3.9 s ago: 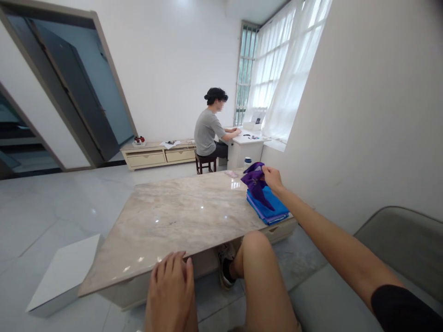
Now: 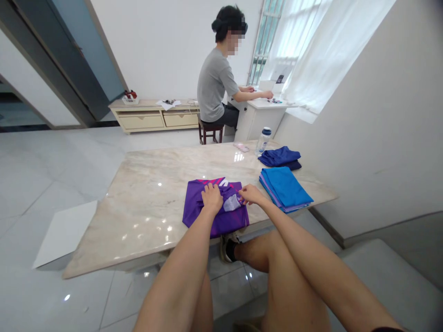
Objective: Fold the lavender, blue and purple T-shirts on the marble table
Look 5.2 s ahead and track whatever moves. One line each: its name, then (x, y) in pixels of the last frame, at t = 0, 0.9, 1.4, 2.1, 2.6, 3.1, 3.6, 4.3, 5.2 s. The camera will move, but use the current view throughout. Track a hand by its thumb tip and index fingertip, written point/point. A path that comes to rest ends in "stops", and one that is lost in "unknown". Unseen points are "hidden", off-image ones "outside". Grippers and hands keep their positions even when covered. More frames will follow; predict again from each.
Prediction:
purple T-shirt with pink striped sleeve: (218, 210) (202, 215) (203, 216) (198, 209) (193, 188) (186, 189) (190, 204) (198, 224) (203, 208)
left hand: (220, 196)/(217, 188) (142, 214)/(140, 212) (171, 216)/(172, 207) (146, 187)/(149, 183) outside/(21, 117) unknown
right hand: (238, 194)/(240, 199) (235, 195)/(235, 199) (209, 189)/(206, 180) (221, 176)/(216, 172) (269, 120)/(259, 119) (319, 93)/(302, 106) (309, 147)/(303, 140) (248, 187)/(251, 192) (227, 173)/(227, 172)

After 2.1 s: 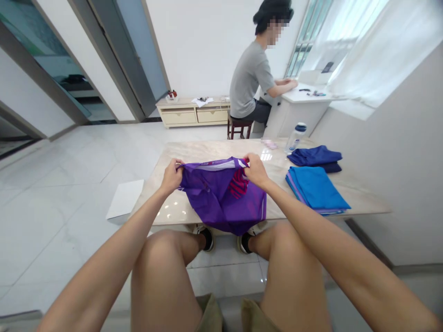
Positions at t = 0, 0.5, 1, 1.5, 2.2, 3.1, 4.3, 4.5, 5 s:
purple T-shirt with pink striped sleeve: (221, 196) (220, 174) (214, 171) (216, 186) (220, 208) (225, 196) (224, 198) stops
left hand: (182, 168)/(185, 165) (119, 102)/(130, 105) (21, 81)/(43, 90) (77, 129)/(85, 125) (179, 176)/(176, 180) (190, 171)/(190, 172) (184, 248)/(182, 253) (179, 241)/(176, 246) (181, 197)/(179, 203)
right hand: (246, 167)/(241, 163) (301, 109)/(291, 109) (353, 78)/(339, 93) (343, 136)/(339, 130) (273, 181)/(275, 187) (252, 167)/(252, 166) (269, 248)/(271, 255) (282, 240)/(280, 243) (276, 183)/(282, 187)

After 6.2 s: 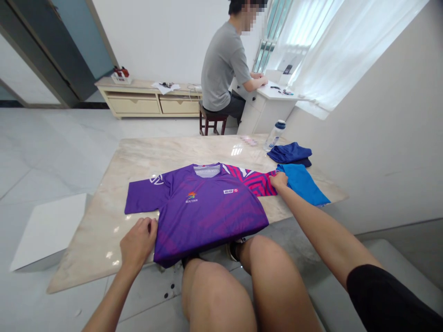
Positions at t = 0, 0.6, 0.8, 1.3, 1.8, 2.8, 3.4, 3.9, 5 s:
purple T-shirt with pink striped sleeve: (208, 207) (207, 207) (207, 210) (207, 210) (212, 209) (211, 208) (218, 208) (214, 208) (211, 209)
left hand: (154, 220)/(152, 230) (154, 220)/(152, 229) (155, 220)/(153, 229) (154, 220)/(152, 228) (136, 209)/(136, 215) (132, 182)/(128, 189) (202, 175)/(196, 176) (184, 192)/(184, 190) (188, 182)/(180, 180)
right hand: (270, 177)/(273, 176) (237, 163)/(239, 165) (215, 168)/(218, 178) (255, 189)/(253, 183) (256, 197)/(257, 188) (255, 196)/(256, 188) (256, 195)/(255, 187) (257, 195)/(256, 188) (229, 178)/(233, 174)

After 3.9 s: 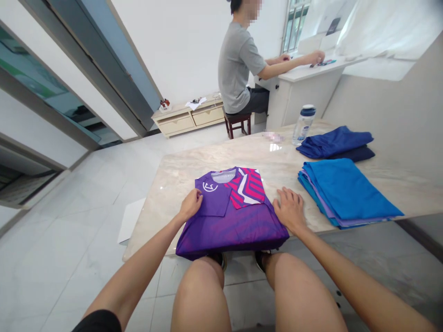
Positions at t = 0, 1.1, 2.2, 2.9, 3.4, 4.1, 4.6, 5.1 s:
purple T-shirt with pink striped sleeve: (230, 211) (229, 212) (226, 196) (223, 196) (223, 195) (225, 194) (223, 209) (218, 209)
left hand: (202, 196)/(202, 194) (206, 187)/(201, 184) (193, 195)/(196, 193) (201, 213)/(206, 214) (196, 222)/(205, 224) (209, 231)/(211, 227) (190, 233)/(191, 232) (237, 212)/(241, 212)
right hand: (277, 199)/(277, 191) (246, 180)/(251, 176) (256, 173)/(250, 171) (262, 194)/(257, 195) (273, 195)/(265, 198) (266, 209)/(260, 199) (278, 230)/(267, 221) (274, 190)/(275, 191)

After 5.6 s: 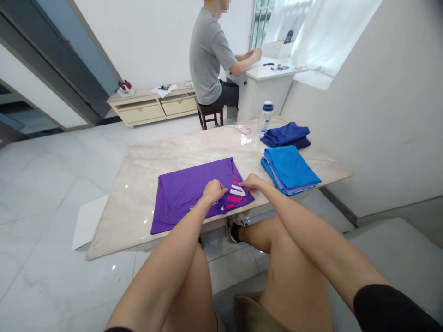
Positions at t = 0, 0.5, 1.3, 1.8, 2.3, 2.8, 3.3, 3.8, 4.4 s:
purple T-shirt with pink striped sleeve: (197, 192) (195, 193) (190, 199) (189, 203) (188, 204) (190, 203) (186, 204) (184, 206) (180, 205)
left hand: (226, 190)/(224, 192) (240, 187)/(234, 187) (213, 198)/(213, 201) (184, 212)/(180, 216) (174, 215)/(176, 222) (171, 220)/(172, 220) (160, 217)/(163, 225) (150, 226)/(150, 226) (156, 206)/(157, 209)
right hand: (237, 187)/(243, 187) (237, 177)/(237, 183) (217, 164)/(218, 168) (186, 173)/(187, 179) (181, 173)/(183, 178) (180, 177)/(181, 172) (176, 172)/(177, 173) (182, 174)/(176, 175) (195, 224)/(197, 224)

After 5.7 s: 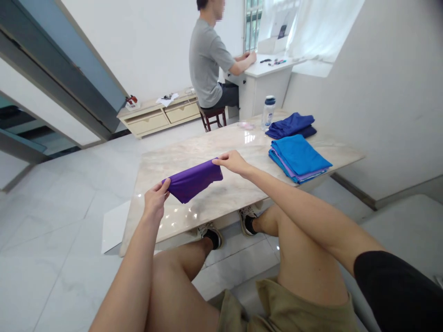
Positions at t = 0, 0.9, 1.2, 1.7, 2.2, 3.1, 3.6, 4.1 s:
purple T-shirt with pink striped sleeve: (194, 180) (208, 173) (211, 179) (214, 184) (219, 193) stops
left hand: (172, 177)/(169, 182) (173, 165)/(169, 172) (178, 167)/(173, 173) (185, 173)/(181, 179) unknown
right hand: (210, 161)/(216, 167) (225, 146)/(232, 155) (225, 149)/(232, 156) (227, 155)/(235, 161) (237, 181)/(243, 184) (234, 183)/(238, 182) (246, 197)/(246, 195) (243, 188)/(246, 190)

